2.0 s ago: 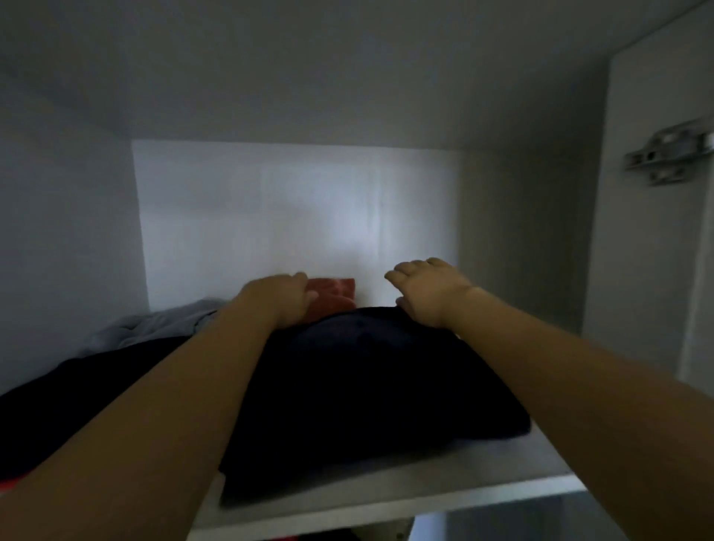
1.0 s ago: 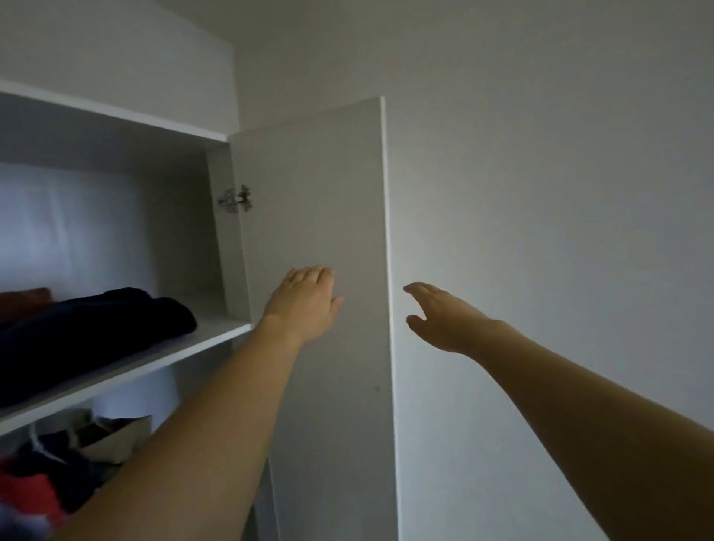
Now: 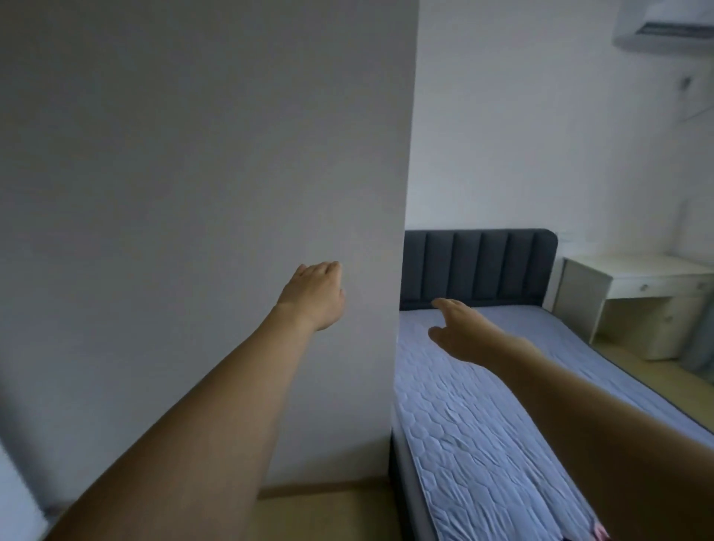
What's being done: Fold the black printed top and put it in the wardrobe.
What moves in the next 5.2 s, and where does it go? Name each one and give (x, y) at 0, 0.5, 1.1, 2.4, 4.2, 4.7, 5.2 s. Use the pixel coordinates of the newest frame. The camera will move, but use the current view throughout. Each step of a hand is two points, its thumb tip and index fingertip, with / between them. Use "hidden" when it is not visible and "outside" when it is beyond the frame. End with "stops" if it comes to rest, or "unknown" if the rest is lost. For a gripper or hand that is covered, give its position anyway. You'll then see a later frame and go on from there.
left hand: (340, 286)/(334, 266) (452, 372)/(436, 361) (555, 488)/(537, 483) (644, 428)/(647, 430) outside outside outside/(705, 387)
right hand: (430, 326)/(435, 295) (562, 413)/(550, 387) (661, 471)/(628, 451) (707, 419)/(710, 419) outside unknown

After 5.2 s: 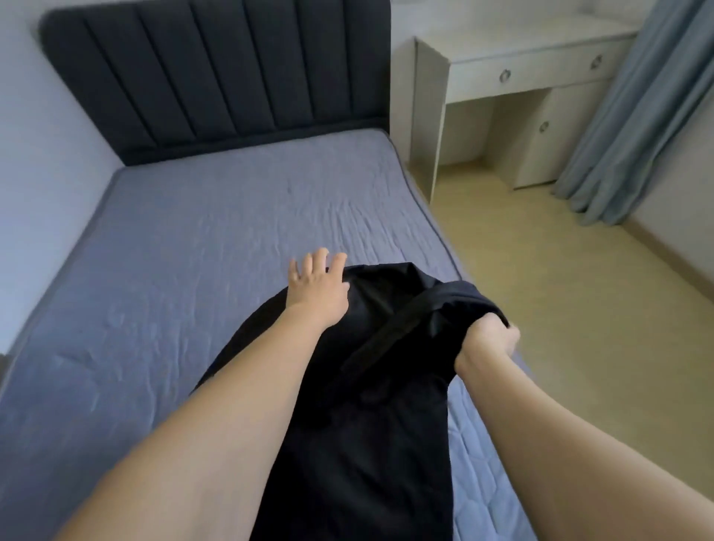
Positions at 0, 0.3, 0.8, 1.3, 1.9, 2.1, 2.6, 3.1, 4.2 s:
black top with colorful printed sleeve: (368, 424) (347, 483) (347, 483) (322, 495) outside (325, 530) (332, 540) outside (298, 492)
left hand: (345, 282)/(341, 261) (367, 420)/(356, 398) (363, 427)/(356, 401) outside/(356, 513) outside outside outside outside outside
right hand: (487, 322)/(494, 316) (395, 410)/(405, 388) (389, 430)/(399, 406) (438, 499)/(452, 494) (473, 514)/(477, 491) outside outside/(505, 536) outside/(277, 519) (201, 533)/(210, 493)

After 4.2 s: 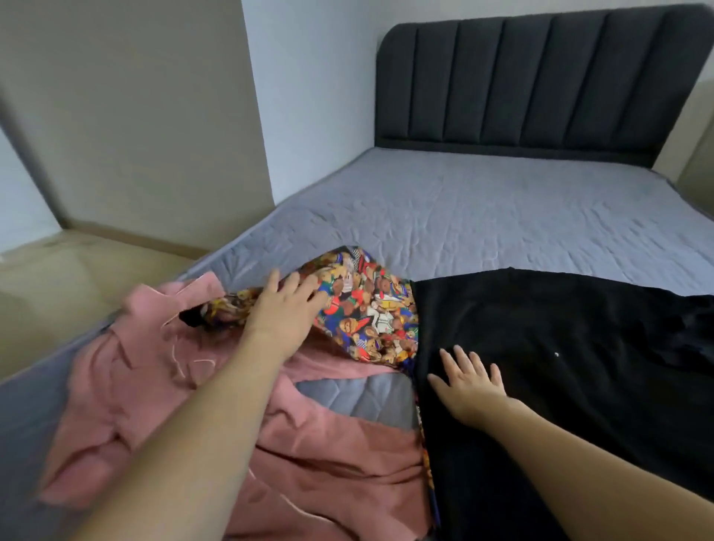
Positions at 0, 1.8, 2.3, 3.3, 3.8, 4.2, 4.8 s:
black top with colorful printed sleeve: (569, 402) (696, 433) (631, 417) (611, 401) (543, 381) (555, 354) (579, 397)
left hand: (300, 306)/(319, 293) (657, 349)/(612, 322) (651, 344)/(603, 320) (598, 320)/(584, 301) (497, 275)/(480, 277) (488, 251)/(490, 247) (558, 358)/(546, 327)
right hand: (429, 372)/(442, 345) outside outside (663, 314)/(675, 293) (589, 281)/(592, 281) (623, 254)/(616, 249) (627, 347)/(630, 328)

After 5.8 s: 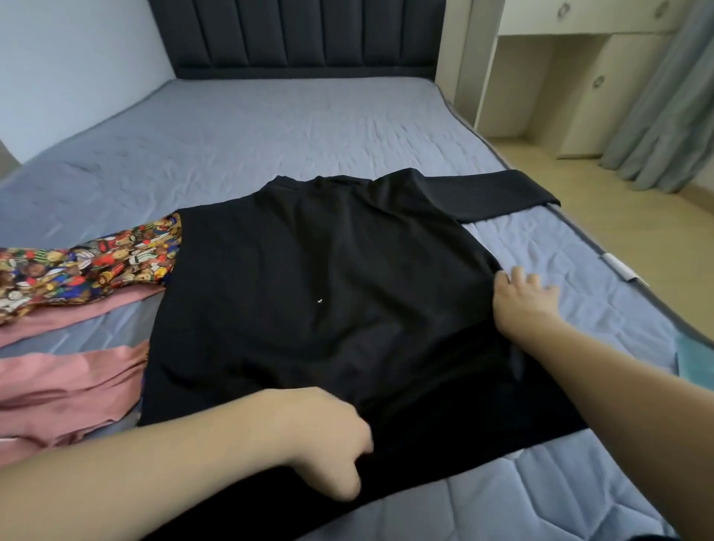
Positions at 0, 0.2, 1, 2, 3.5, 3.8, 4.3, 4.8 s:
black top with colorful printed sleeve: (346, 329) (338, 337) (343, 332) (343, 332) (342, 301) (331, 302) (323, 307) (304, 315)
left hand: (354, 471)/(344, 458) (344, 499)/(341, 486) (330, 367)/(313, 327) (278, 192)/(263, 187) (286, 225)/(276, 215) (278, 227)/(268, 215) (209, 247)/(211, 230) (198, 243)/(182, 242)
right hand: (507, 299)/(505, 276) (430, 300)/(434, 268) (410, 301)/(411, 273) (336, 191)/(343, 179) (386, 208)/(404, 197) (328, 219)/(334, 205) (364, 225)/(333, 209) (261, 243)/(268, 222)

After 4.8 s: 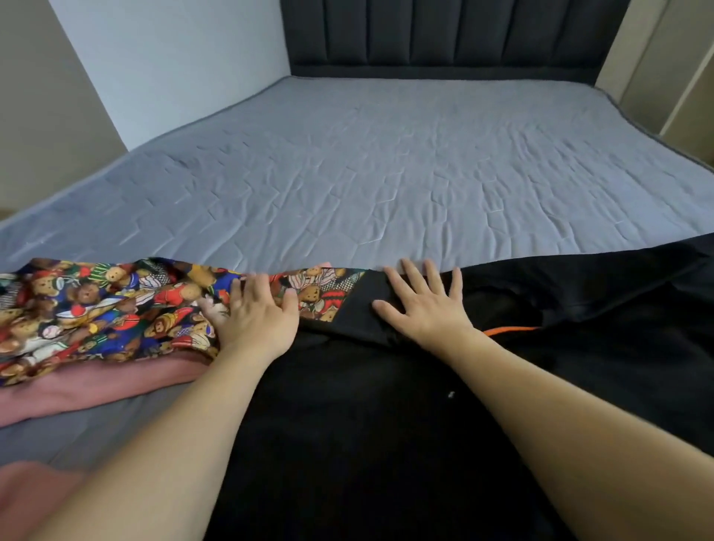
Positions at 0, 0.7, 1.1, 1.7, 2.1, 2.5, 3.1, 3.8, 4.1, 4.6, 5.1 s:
black top with colorful printed sleeve: (424, 429) (353, 350) (259, 347) (398, 535) (536, 445) (527, 445) (491, 444) (490, 454) (490, 454) (490, 454) (651, 448)
left hand: (288, 286)/(268, 277) outside outside (155, 134)/(181, 146) (563, 351)/(580, 317) (544, 302)/(534, 275) (386, 299)/(355, 269) (490, 294)/(456, 257) (486, 300)/(462, 268) (553, 297)/(523, 264) outside
right hand: (377, 302)/(387, 267) (168, 322)/(192, 285) (179, 328)/(204, 291) (497, 329)/(507, 326) outside/(688, 313) (665, 309)/(670, 295) (588, 335)/(584, 315) (580, 324)/(596, 283) (597, 335)/(599, 289) (702, 319)/(709, 274) outside

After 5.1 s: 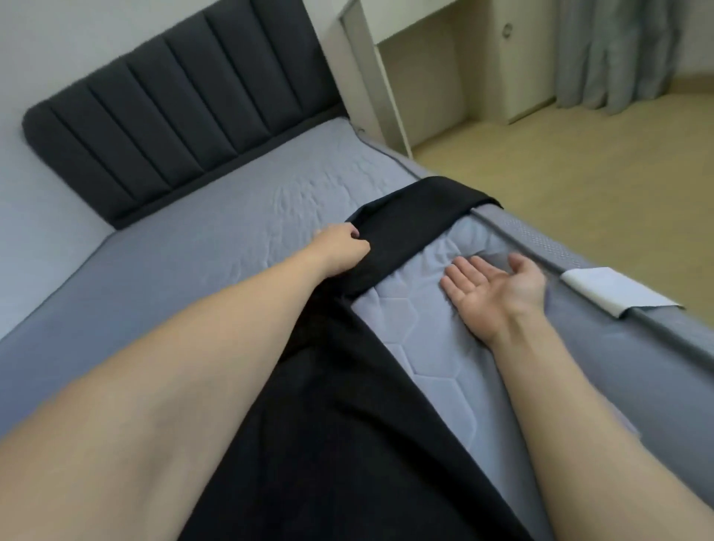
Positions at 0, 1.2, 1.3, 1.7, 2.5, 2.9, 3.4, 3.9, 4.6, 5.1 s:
black top with colorful printed sleeve: (335, 424) (342, 445) (352, 450) (361, 453) (291, 457) (280, 459) (297, 459) (322, 468) (322, 468) (286, 465)
left hand: (361, 247)/(355, 234) (390, 234)/(408, 206) (437, 228)/(450, 201) (417, 178)/(413, 193) (2, 512)/(8, 495) outside/(7, 465) outside (145, 434)/(141, 399) outside/(51, 523) outside
right hand: (500, 253)/(462, 258) (561, 237)/(505, 250) (574, 242)/(507, 247) (451, 249)/(444, 228) (285, 350)/(262, 322) (219, 337)/(240, 309) (230, 365)/(249, 322) (220, 381)/(225, 341) (229, 477)/(257, 414) outside

